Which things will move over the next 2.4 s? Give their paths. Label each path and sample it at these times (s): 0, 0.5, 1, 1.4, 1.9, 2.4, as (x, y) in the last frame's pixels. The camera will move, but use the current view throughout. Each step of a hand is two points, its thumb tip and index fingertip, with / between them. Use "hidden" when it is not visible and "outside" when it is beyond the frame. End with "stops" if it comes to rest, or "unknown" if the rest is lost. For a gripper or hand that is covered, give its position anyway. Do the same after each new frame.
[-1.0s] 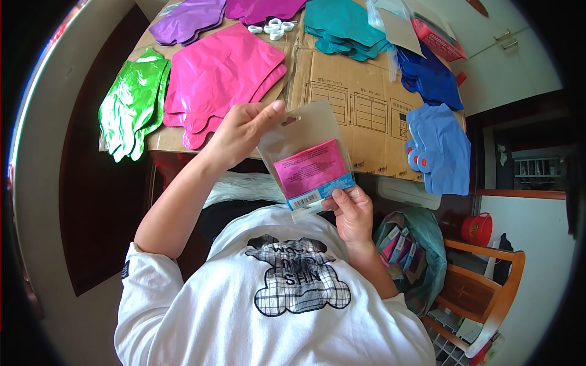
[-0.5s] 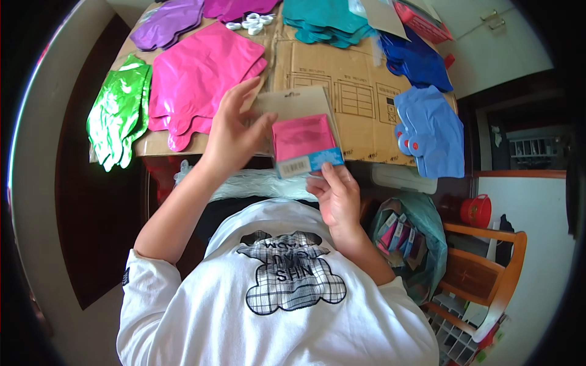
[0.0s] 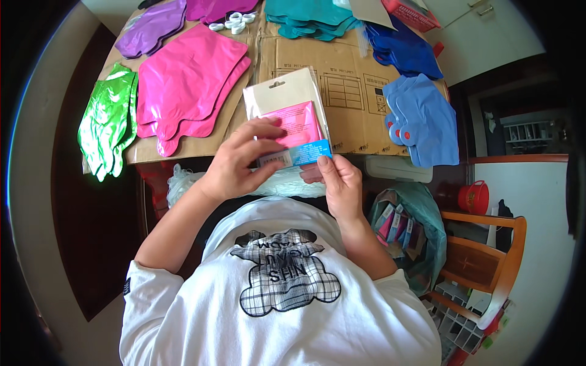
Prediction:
clear packet with pink balloon and card: (288, 121) (283, 100) (287, 99) (286, 97) (299, 104) (297, 104)
clear plastic straw: hidden hidden hidden (358, 52) (347, 161) (330, 103)
left hand: (279, 165)/(282, 147) (267, 132)/(250, 91) (285, 141)/(291, 116) (288, 137)/(290, 124) (305, 138)/(308, 132) (312, 141)/(314, 134)
right hand: (322, 157)/(310, 163) (316, 138)/(308, 151) (361, 53)/(372, 57) (375, 77)/(378, 80) (360, 179)/(366, 183) (337, 137)/(342, 133)

